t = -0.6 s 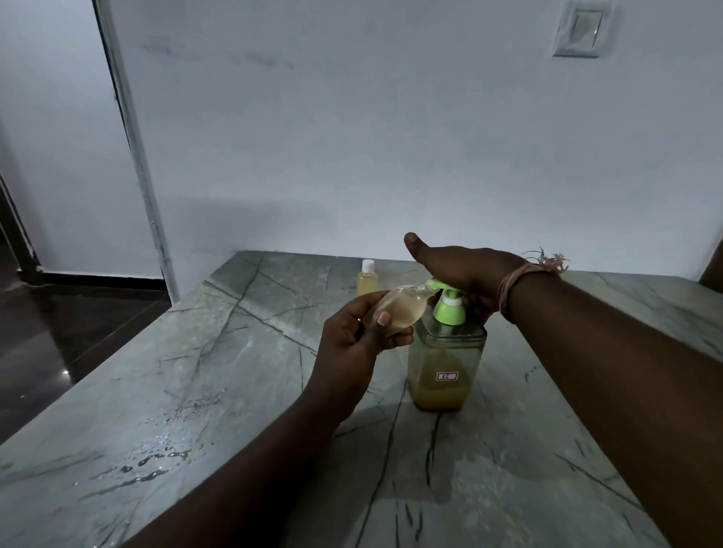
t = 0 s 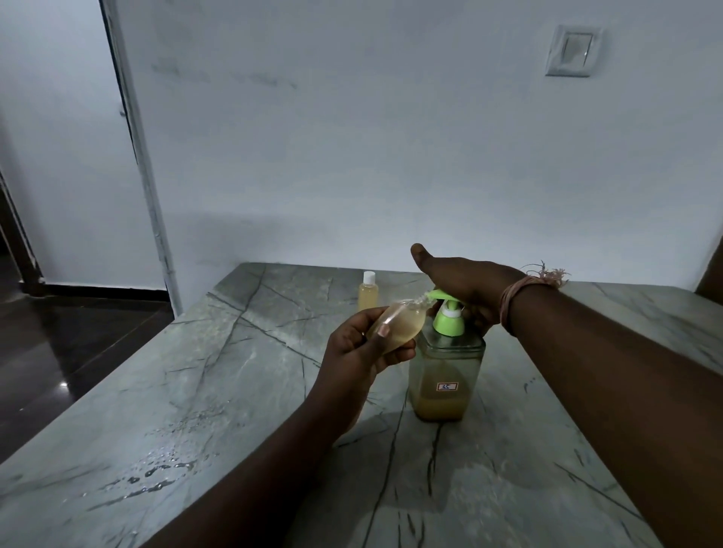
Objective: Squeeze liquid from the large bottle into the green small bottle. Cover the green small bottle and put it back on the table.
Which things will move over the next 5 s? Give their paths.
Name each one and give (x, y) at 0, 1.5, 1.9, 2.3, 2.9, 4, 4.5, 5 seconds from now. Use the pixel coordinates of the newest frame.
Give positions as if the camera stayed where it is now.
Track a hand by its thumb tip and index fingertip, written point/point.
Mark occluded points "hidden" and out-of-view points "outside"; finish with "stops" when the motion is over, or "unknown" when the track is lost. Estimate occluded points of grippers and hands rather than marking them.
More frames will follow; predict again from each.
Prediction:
small clear oval bottle: (400, 323) (398, 316) (402, 319) (402, 320) (398, 324) (314, 296) (322, 295) (324, 299)
left hand: (389, 327)/(399, 310) (383, 319)/(394, 302) (386, 322)/(395, 306) (385, 323)/(393, 306) (384, 327)/(397, 312) (307, 309)/(305, 292) (312, 308)/(312, 296) (316, 304)/(314, 286)
right hand: (413, 240)/(428, 279) (406, 241)/(420, 294) (409, 245)/(425, 276) (410, 249)/(427, 281) (415, 230)/(428, 293) (356, 343)/(353, 341) (341, 264)/(341, 245) (338, 264)/(318, 257)

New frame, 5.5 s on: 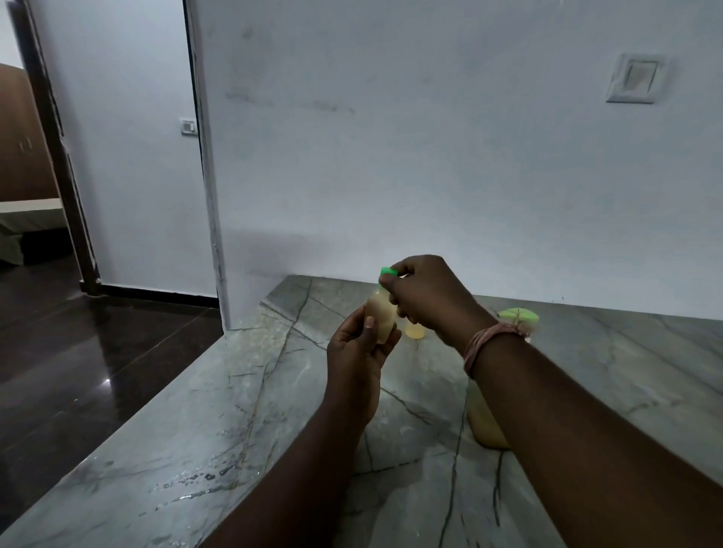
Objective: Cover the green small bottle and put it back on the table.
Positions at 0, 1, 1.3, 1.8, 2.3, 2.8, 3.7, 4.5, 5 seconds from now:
large pump bottle with green pump: (497, 398) (497, 398) (497, 398) (497, 398) (497, 398) (497, 398) (497, 398) (519, 401) (474, 312)
small clear oval bottle: (382, 313) (413, 316) (417, 322) (409, 319) (389, 316) (382, 318) (384, 319) (380, 311) (380, 311)
small green bottle cap: (389, 275) (417, 283) (428, 294) (412, 288) (393, 284) (381, 298) (385, 292) stops
left hand: (370, 320)/(373, 306) (408, 322)/(415, 307) (425, 334)/(418, 308) (414, 331)/(412, 312) (392, 327)/(398, 314) (366, 348)/(356, 309) (371, 350)/(370, 313) (537, 422)/(506, 361) (466, 311)/(468, 304)
right hand: (381, 273)/(384, 283) (407, 275)/(410, 281) (414, 277)/(438, 295) (414, 277)/(417, 287) (390, 304)/(399, 309) (382, 317)/(386, 314) (386, 328)/(398, 308) (552, 377)/(565, 353) (492, 282)/(487, 297)

